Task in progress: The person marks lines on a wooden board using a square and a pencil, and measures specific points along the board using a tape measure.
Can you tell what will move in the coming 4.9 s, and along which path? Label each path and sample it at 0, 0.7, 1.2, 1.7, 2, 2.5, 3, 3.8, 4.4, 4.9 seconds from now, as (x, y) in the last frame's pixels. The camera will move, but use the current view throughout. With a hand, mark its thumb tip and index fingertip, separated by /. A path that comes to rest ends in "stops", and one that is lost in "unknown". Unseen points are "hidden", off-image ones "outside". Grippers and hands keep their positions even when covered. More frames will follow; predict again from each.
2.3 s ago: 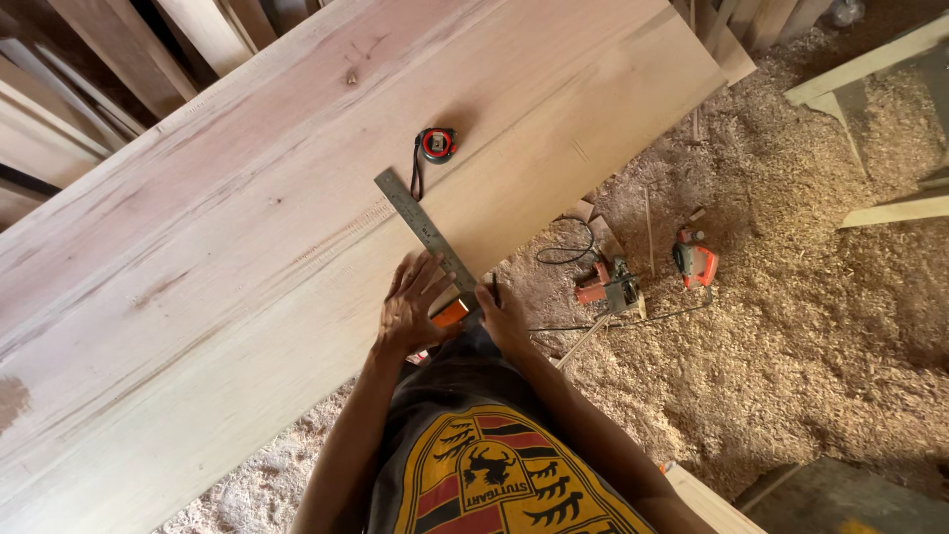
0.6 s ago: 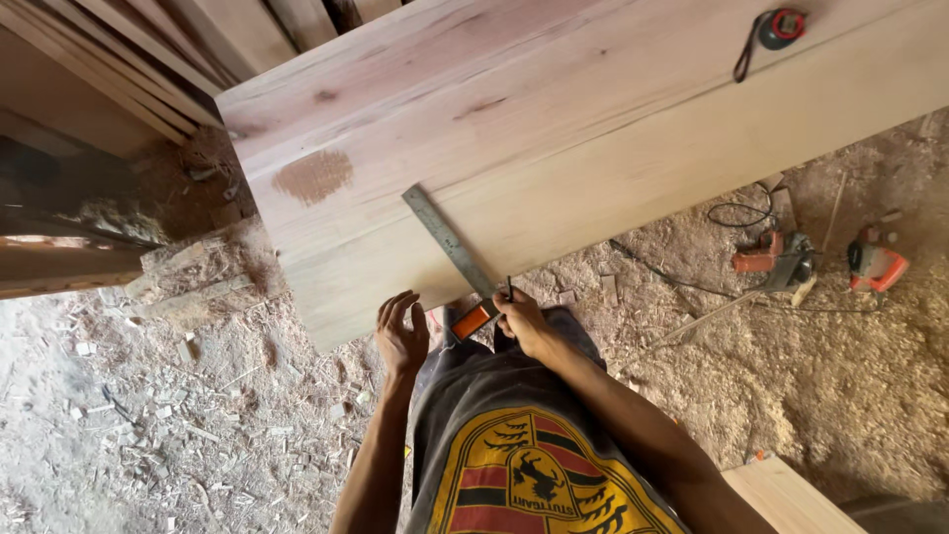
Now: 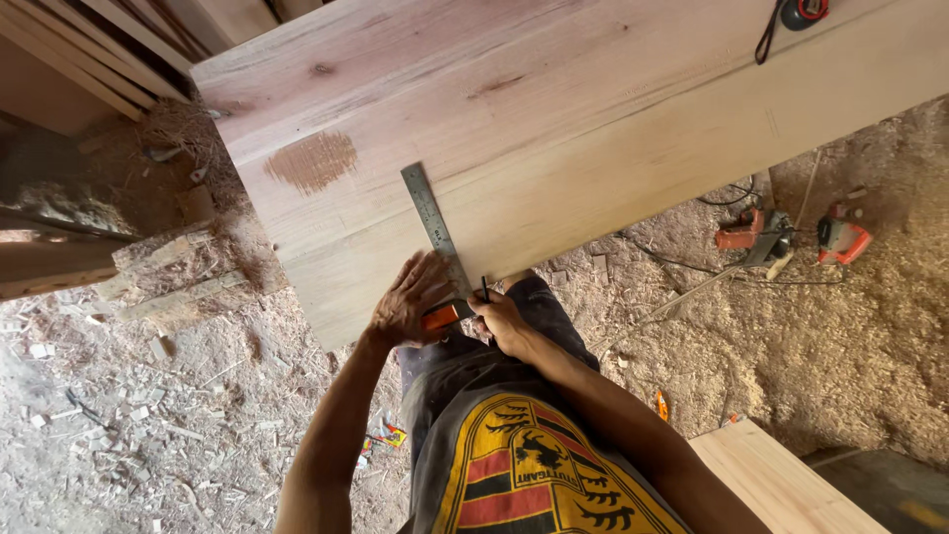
black pencil: (485, 291) (485, 291) (479, 291) (494, 286) (502, 280) (477, 249) (475, 248) (500, 288) (501, 288) (510, 256)
left hand: (450, 326)/(455, 281) (447, 334)/(453, 282) (439, 334)/(435, 278) (453, 332)/(466, 283) (452, 330)/(465, 285) (449, 334)/(458, 288) (451, 334)/(460, 287) stops
right hand: (469, 298)/(469, 300) (468, 300)/(468, 306) (463, 299)/(464, 305) (475, 290)/(473, 295) (487, 283)/(489, 301) (463, 244)/(463, 230) (467, 247)/(467, 239) (487, 289)/(490, 292) (486, 289)/(489, 289) (508, 248)/(501, 256)

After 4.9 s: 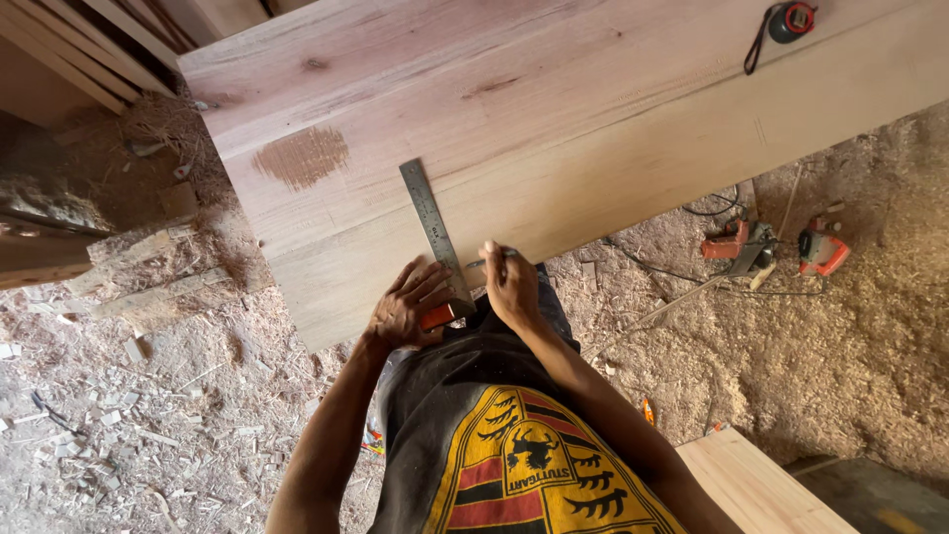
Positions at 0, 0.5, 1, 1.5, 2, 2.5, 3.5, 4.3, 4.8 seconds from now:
metal try square with orange handle: (440, 243) (439, 241) (437, 242) (437, 237) (454, 255) (614, 296) (612, 224) (574, 176) (574, 176)
black pencil: (494, 258) (476, 263) (470, 271) hidden hidden hidden (638, 276) (605, 234) (607, 232)
left hand: (442, 327)/(450, 290) (443, 331)/(450, 289) (449, 333)/(449, 289) (445, 321)/(451, 287) (448, 306)/(453, 296) (526, 358)/(534, 345) (588, 281)/(587, 271) (573, 263)/(590, 217) (577, 261)/(592, 215)
right hand: (492, 250)/(485, 258) (465, 259)/(462, 248) (461, 267)/(460, 257) (487, 282)/(492, 282) (473, 308)/(474, 312) (618, 347)/(610, 353) (620, 270)/(615, 280) (586, 232)/(587, 245) (595, 229)/(592, 243)

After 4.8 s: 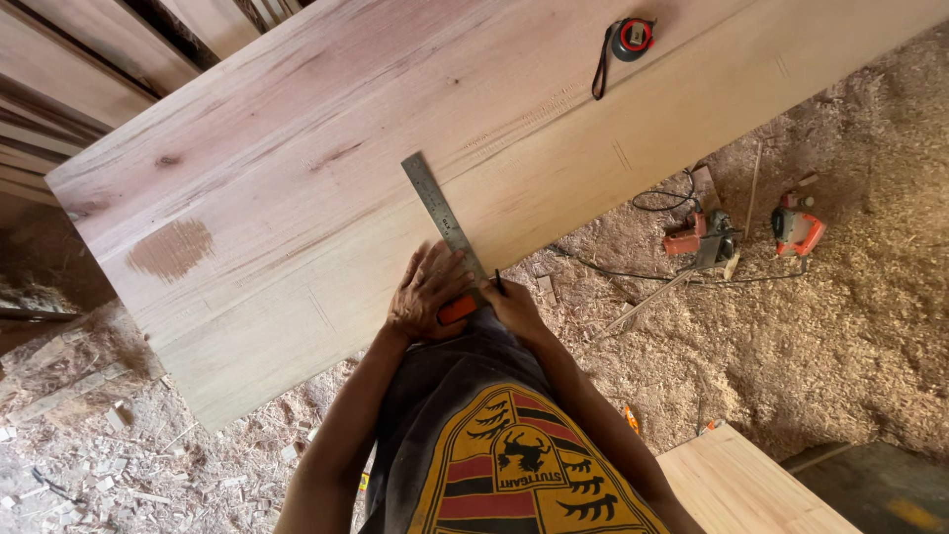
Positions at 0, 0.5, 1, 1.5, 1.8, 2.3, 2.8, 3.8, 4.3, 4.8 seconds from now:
metal try square with orange handle: (452, 233) (449, 235) (455, 234) (456, 231) (455, 231) (455, 231) (452, 228) (347, 373) (202, 461) (267, 429)
black pencil: (500, 283) (477, 238) (505, 236) (512, 278) (509, 278) (485, 245) (500, 216) (423, 373) (416, 371) (317, 401)
left hand: (466, 322)/(472, 273) (460, 326)/(471, 275) (462, 323)/(470, 279) (465, 320)/(472, 275) (465, 319)/(471, 276) (462, 320)/(470, 274) (462, 316)/(471, 270) (363, 368)/(379, 359) (227, 454)/(248, 438) (274, 452)/(279, 451)
right hand: (486, 283)/(487, 297) (467, 234)/(464, 225) (491, 228)/(483, 234) (492, 280)/(494, 280) (491, 280)/(493, 280) (475, 239)/(472, 232) (491, 213)/(493, 221) (418, 383)/(414, 370) (415, 380)/(410, 366) (320, 406)/(318, 394)

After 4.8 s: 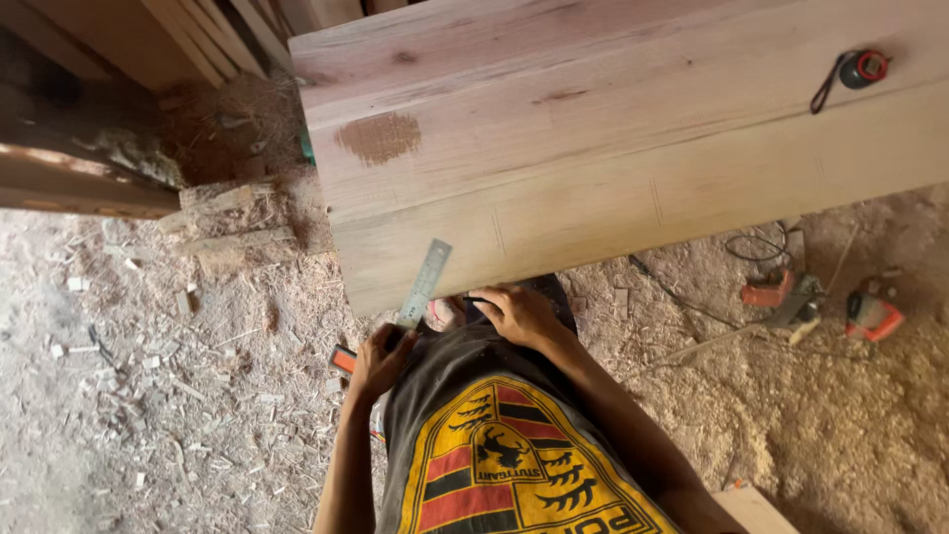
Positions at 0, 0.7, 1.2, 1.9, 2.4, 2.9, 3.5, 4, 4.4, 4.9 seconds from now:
metal try square with orange handle: (411, 311) (427, 319) (431, 199) (482, 140) stops
black pencil: (476, 300) (515, 295) (538, 294) (870, 80) (664, 179) (451, 281) (523, 253) (512, 258) stops
red and black tape measure: (863, 68) (863, 68) (863, 68) (858, 84) (576, 224) (439, 310) (303, 312) stops
left hand: (412, 334)/(406, 338) (429, 330)/(418, 320) (434, 214)/(435, 188) (577, 209)/(584, 200) (540, 215)/(540, 214) (422, 282)/(438, 302) (336, 313)/(328, 323) (320, 308)/(315, 319) stops
right hand: (480, 305)/(477, 295) (511, 298)/(517, 287) (536, 296)/(537, 287) (834, 90)/(876, 70) (558, 236)/(557, 219) (445, 309)/(452, 306) (494, 262)/(495, 262) stops

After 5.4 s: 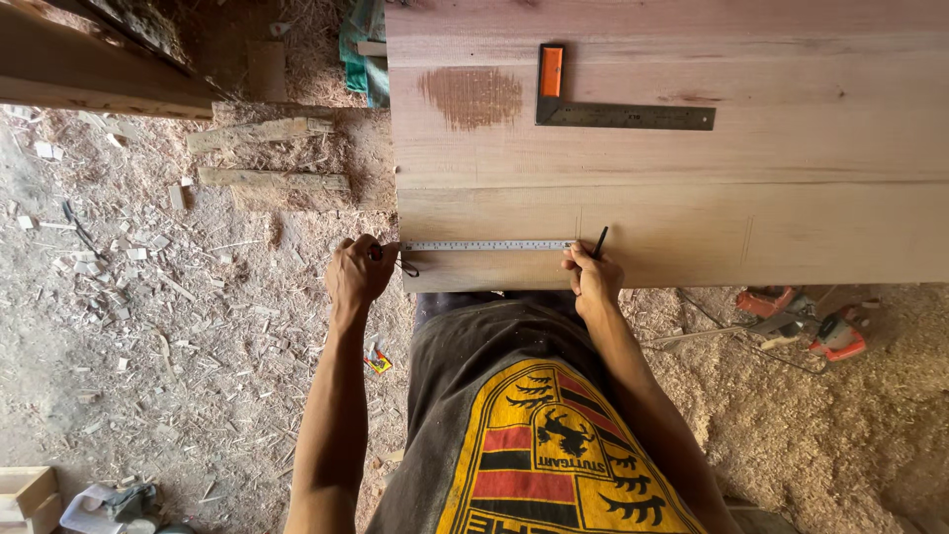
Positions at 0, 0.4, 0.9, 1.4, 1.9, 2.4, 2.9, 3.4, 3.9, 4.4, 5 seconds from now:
black pencil: (599, 243) (598, 245) (704, 262) (772, 260) (777, 255) (766, 245) (770, 243) (775, 244) (779, 243) (769, 239) (764, 236)
red and black tape measure: (372, 254) (370, 252) (472, 251) (548, 252) (549, 250) (541, 242) (543, 241) (550, 238) (552, 239) (540, 240) (538, 239)
left hand: (389, 247)/(376, 260) (397, 245)/(377, 255) (497, 249)/(478, 248) (571, 249)/(547, 250) (568, 248)/(544, 252) (559, 238)/(535, 240) (560, 238)/(536, 244) (562, 239)/(537, 244) (562, 240)/(539, 243) (558, 238)/(535, 243) (549, 239)/(529, 246)
right hand: (576, 247)/(574, 244) (572, 248)/(571, 246) (677, 256)/(677, 253) (745, 253)/(742, 253) (748, 252)/(745, 250) (734, 244)/(735, 245) (735, 243)/(735, 243) (745, 243)/(742, 242) (748, 241)/(748, 242) (735, 239)/(737, 240) (734, 236)/(736, 236)

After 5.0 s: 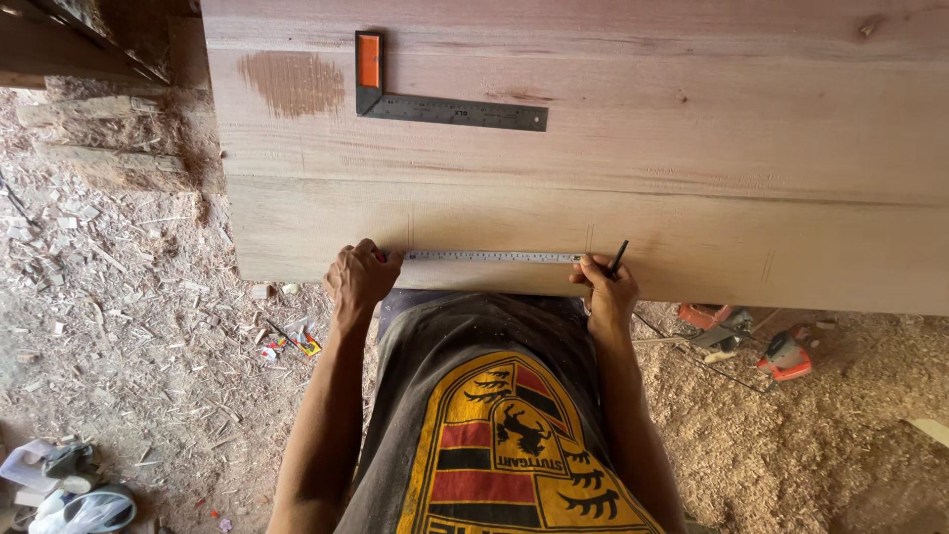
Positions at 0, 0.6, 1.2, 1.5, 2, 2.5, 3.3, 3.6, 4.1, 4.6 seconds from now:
black pencil: (617, 260) (612, 260) (750, 295) (805, 302) (799, 288) (805, 285) (797, 272) (799, 271) (789, 278) (860, 323)
red and black tape measure: (378, 258) (372, 256) (475, 286) (525, 273) (539, 269) (548, 266) (540, 257) (541, 254) (534, 250) (569, 309)
left hand: (397, 257)/(380, 264) (397, 250)/(371, 257) (501, 285)/(479, 282) (559, 274)/(527, 277) (565, 269)/(532, 265) (568, 268)/(537, 262) (562, 253)/(531, 258) (562, 251)/(531, 255) (553, 253)/(523, 252) (596, 312)/(558, 307)
right hand: (586, 259)/(593, 258) (582, 259)/(588, 258) (709, 289)/(721, 285) (765, 287)/(778, 285) (768, 282)/(772, 281) (773, 278)/(777, 278) (765, 267)/(771, 269) (766, 266)/(772, 268) (759, 275)/(767, 275) (821, 313)/(834, 312)

